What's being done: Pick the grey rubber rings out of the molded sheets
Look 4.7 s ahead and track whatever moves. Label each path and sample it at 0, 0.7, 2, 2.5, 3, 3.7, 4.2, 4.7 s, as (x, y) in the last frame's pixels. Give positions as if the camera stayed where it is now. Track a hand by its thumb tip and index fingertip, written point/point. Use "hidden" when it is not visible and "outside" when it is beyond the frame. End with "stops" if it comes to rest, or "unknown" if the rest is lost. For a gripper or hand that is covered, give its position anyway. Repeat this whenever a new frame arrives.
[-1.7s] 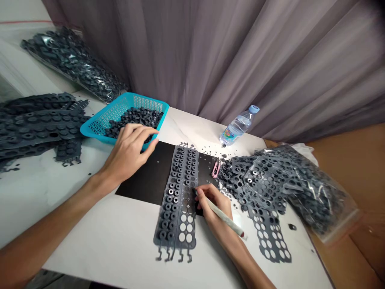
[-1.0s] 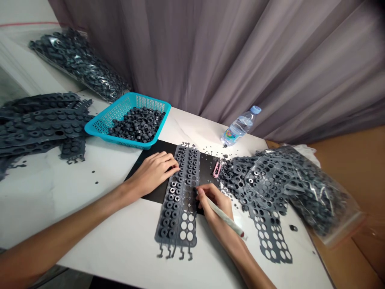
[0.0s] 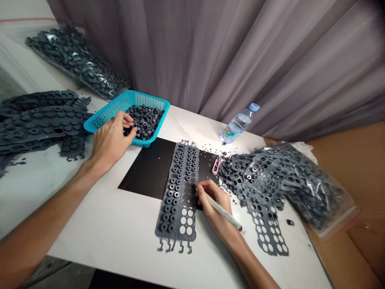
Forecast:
white pen-shaped craft knife: (220, 210) (223, 208) (218, 202) (214, 207) (219, 201) (217, 205) (225, 203) (224, 204)
grey rubber ring: hidden hidden (191, 184) (190, 182) (189, 181) (187, 175) (185, 171) (188, 176)
left hand: (136, 128)/(133, 122) (189, 190)/(192, 180) (189, 185)/(192, 179) (191, 170)/(191, 173) (187, 181)/(191, 181) (186, 181)/(190, 184) (185, 169)/(189, 169) (188, 175)/(194, 173)
right hand: (199, 186)/(198, 191) (200, 184)/(199, 188) (196, 184)/(196, 188) (194, 187)/(197, 194) (196, 184)/(196, 189) (195, 187)/(196, 192) (204, 181)/(201, 184) (204, 182)/(201, 185)

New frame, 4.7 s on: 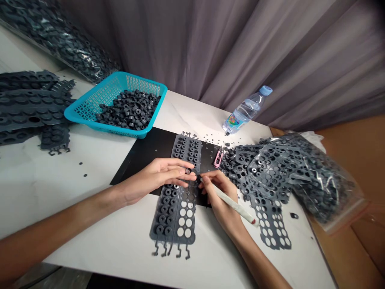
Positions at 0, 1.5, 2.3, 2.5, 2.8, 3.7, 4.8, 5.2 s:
left hand: (188, 171)/(195, 168) (157, 128)/(164, 116) (186, 186)/(190, 174) (186, 187)/(191, 175) (188, 184)/(192, 175) (187, 172)/(192, 174) (186, 168)/(191, 169) (190, 175)/(196, 174)
right hand: (205, 177)/(202, 180) (202, 179)/(199, 183) (198, 180)/(196, 183) (197, 179)/(195, 182) (196, 180)/(194, 183) (199, 176)/(196, 180) (205, 175)/(201, 178) (204, 174)/(201, 177)

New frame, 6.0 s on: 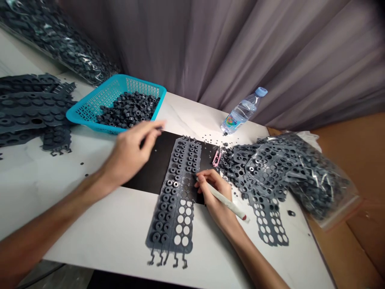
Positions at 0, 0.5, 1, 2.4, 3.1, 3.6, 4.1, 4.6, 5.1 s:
white pen-shaped craft knife: (222, 199) (224, 199) (227, 194) (222, 192) (221, 193) (218, 195) (227, 195) (229, 203) (243, 199)
grey rubber ring: hidden hidden hidden hidden hidden (185, 163) (191, 168) (194, 173) hidden
left hand: (160, 132)/(166, 126) (174, 150)/(177, 141) (184, 182)/(189, 168) (190, 170)/(193, 174) (188, 173)/(191, 174) (190, 159)/(189, 161) (189, 163)/(194, 163) (192, 169)/(198, 170) (191, 171)/(191, 169)
right hand: (201, 175)/(198, 178) (203, 175)/(201, 177) (204, 175)/(201, 179) (199, 174)/(197, 179) (197, 175)/(196, 179) (197, 177)/(197, 182) (204, 174)/(201, 177) (209, 174)/(202, 174) (225, 167)/(223, 168)

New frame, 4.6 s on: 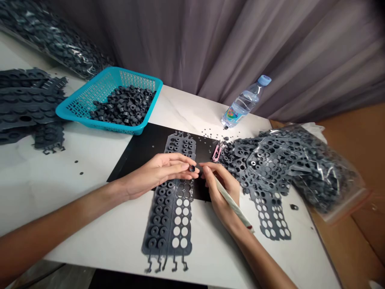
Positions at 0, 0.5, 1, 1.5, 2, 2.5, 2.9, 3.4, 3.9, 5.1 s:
white pen-shaped craft knife: (229, 199) (243, 195) (261, 182) (221, 185) (219, 187) (215, 192) (226, 189) (225, 189) (224, 191) (223, 192)
left hand: (190, 165)/(196, 165) (189, 167)/(189, 165) (182, 168)/(185, 165) (182, 171)/(186, 169) (182, 171)/(185, 169) (184, 157)/(185, 161) (183, 157)/(188, 158) (184, 160)/(192, 160) (191, 173)/(196, 163) (186, 169)/(189, 158)
right hand: (208, 169)/(201, 170) (225, 162)/(223, 163) (247, 157)/(242, 164) (194, 169)/(195, 172) (193, 171)/(194, 174) (191, 174)/(194, 181) (202, 167)/(201, 173) stops

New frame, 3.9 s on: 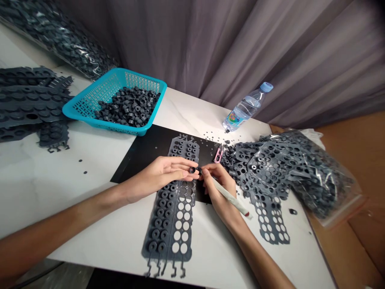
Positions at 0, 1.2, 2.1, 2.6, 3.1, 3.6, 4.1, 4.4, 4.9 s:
white pen-shaped craft knife: (226, 193) (225, 195) (223, 193) (219, 196) (225, 195) (227, 191) (226, 194) (226, 195) (218, 205)
grey molded rubber sheet with rings: (177, 197) (177, 199) (174, 204) stops
grey rubber ring: hidden hidden (190, 170) (192, 171) (185, 154) (190, 168) (192, 169) (194, 170) hidden
left hand: (195, 176)/(199, 166) (189, 171)/(191, 160) (190, 189)/(193, 169) (188, 171)/(191, 173) (186, 150)/(188, 151) (190, 164)/(197, 165) (193, 167)/(201, 166) (193, 167)/(205, 169) (193, 171)/(201, 166)
right hand: (204, 170)/(203, 173) (204, 171)/(202, 174) (199, 174)/(197, 177) (197, 175)/(197, 181) (201, 174)/(199, 177) (204, 169)/(203, 174) (203, 171)/(201, 175) (202, 172)/(201, 176) (198, 178)/(194, 174)

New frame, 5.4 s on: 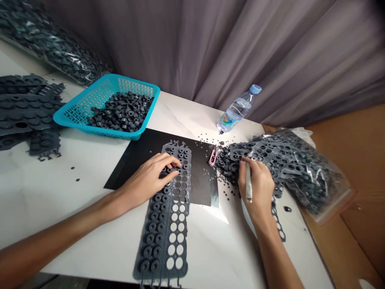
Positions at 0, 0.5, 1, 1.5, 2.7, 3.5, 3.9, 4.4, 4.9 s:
white pen-shaped craft knife: (248, 181) (214, 199) (213, 194) (212, 196) (215, 205) (227, 195) (219, 190) (217, 192) (217, 193)
left hand: (179, 170)/(181, 168) (180, 174)/(181, 171) (180, 174)/(181, 173) (182, 175)/(185, 176) (186, 174)/(189, 167) (185, 181)/(190, 170) (186, 186)/(189, 170) (187, 187)/(189, 170) (184, 164)/(187, 164)
right hand: (244, 162)/(241, 158) (192, 177)/(193, 176) (188, 177)/(189, 182) (189, 181)/(190, 185) (194, 175)/(191, 175) (206, 172)/(204, 171) (195, 176)/(194, 178) stops

